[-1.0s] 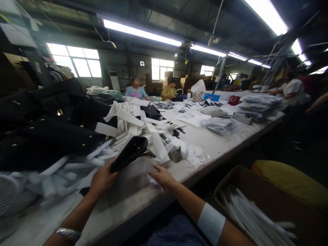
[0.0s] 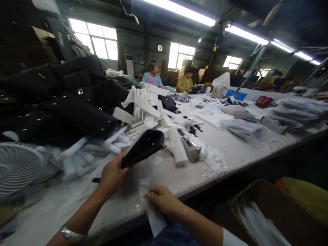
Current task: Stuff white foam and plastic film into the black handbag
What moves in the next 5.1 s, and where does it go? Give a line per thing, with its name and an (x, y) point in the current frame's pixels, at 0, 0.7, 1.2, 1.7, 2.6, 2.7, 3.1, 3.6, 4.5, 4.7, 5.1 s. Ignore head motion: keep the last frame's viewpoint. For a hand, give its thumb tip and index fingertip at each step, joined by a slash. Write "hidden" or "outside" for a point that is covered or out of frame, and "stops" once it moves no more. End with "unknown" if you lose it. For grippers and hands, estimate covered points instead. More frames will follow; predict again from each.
black handbag with white foam and tissue padding: (137, 152) (145, 164) (145, 168) (143, 176) (138, 182) stops
clear plastic film strip: (151, 208) (152, 202) (153, 198) hidden hidden hidden (170, 209) (170, 209) (170, 209) (170, 209) (163, 174)
left hand: (130, 163)/(130, 148) (132, 175)/(136, 157) (132, 179)/(141, 161) (133, 188)/(149, 170) (140, 194)/(148, 179) (141, 194)/(149, 179) (143, 194)/(150, 180) (149, 195)/(152, 182) (153, 187)/(161, 182) (155, 182)/(157, 181) (149, 185)/(163, 178)

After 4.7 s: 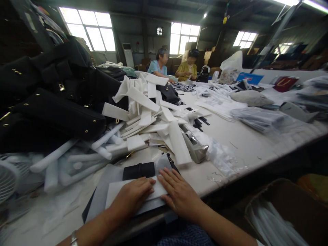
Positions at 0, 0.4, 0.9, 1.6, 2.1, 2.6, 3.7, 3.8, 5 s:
clear plastic film strip: (171, 217) (163, 176) (158, 146) (162, 152) (168, 178) (168, 181) (168, 184) (168, 183) hidden
left hand: (151, 192)/(155, 189) (146, 193)/(161, 186) (146, 193)/(160, 185) (146, 192)/(161, 185) (146, 192)/(163, 181) (147, 191)/(162, 183) (148, 193)/(164, 189) (148, 193)/(164, 189) unknown
right hand: (162, 197)/(157, 177) (161, 161)/(159, 162) (152, 149)/(156, 146) (155, 154)/(156, 155) (167, 179)/(156, 181) (173, 196)/(162, 195) (170, 206)/(165, 196) (167, 208)/(162, 194) unknown

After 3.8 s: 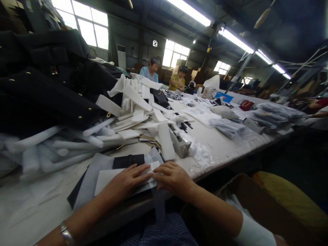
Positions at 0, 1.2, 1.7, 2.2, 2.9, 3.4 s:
clear plastic film strip: (155, 173) hidden hidden (155, 166) (162, 211) (161, 203)

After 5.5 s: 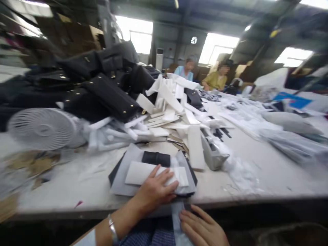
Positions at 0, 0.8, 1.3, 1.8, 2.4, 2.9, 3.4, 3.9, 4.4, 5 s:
clear plastic film strip: hidden (180, 182) (176, 174) (177, 171) (179, 175) (179, 178) hidden hidden (178, 177) (181, 177)
piece of clear tape: hidden hidden hidden hidden hidden hidden (223, 147) (228, 166) (241, 179) (177, 165)
left hand: (177, 195)/(179, 184) (165, 194)/(178, 179) (168, 185)/(174, 177) (170, 181)/(177, 175) (166, 181)/(178, 173) (169, 184)/(179, 172) unknown

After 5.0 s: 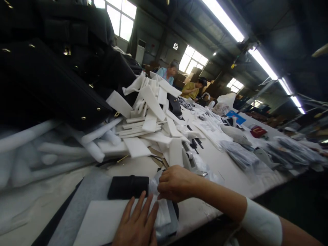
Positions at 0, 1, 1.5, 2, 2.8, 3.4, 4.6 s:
black handbag with white foam and tissue padding: (114, 213) (114, 213) (114, 213) (114, 213) (114, 213) (127, 204) (135, 201)
clear plastic film strip: (160, 208) (158, 203) (158, 199) (160, 207) (155, 211) (165, 192) (165, 192)
piece of clear tape: (157, 195) (151, 192) (151, 183) (151, 190) hidden hidden hidden
right hand: (159, 198)/(165, 193) (151, 189)/(152, 177) (150, 180)/(150, 178) (148, 191)/(150, 180) outside/(155, 210) (170, 218)/(160, 201) (136, 244)/(129, 226)

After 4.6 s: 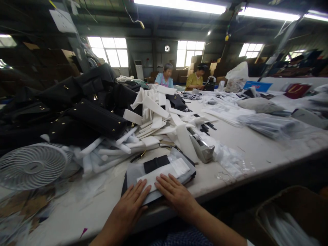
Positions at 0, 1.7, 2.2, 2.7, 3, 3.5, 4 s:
black handbag with white foam and tissue padding: (159, 176) (162, 167) (162, 167) (155, 166) (149, 159) (140, 155) (141, 158)
clear plastic film strip: (178, 166) (178, 166) (178, 166) (178, 156) (169, 146) (154, 138) (155, 141)
clear plastic film strip: hidden (222, 156) (229, 176) (187, 185) (169, 175) (162, 169) (149, 174)
right hand: (163, 197)/(155, 185) (224, 157)/(225, 158) (232, 179)/(227, 169) (171, 203)/(162, 193) (144, 205)/(143, 192) (175, 174)/(168, 170) (154, 173)/(150, 171)

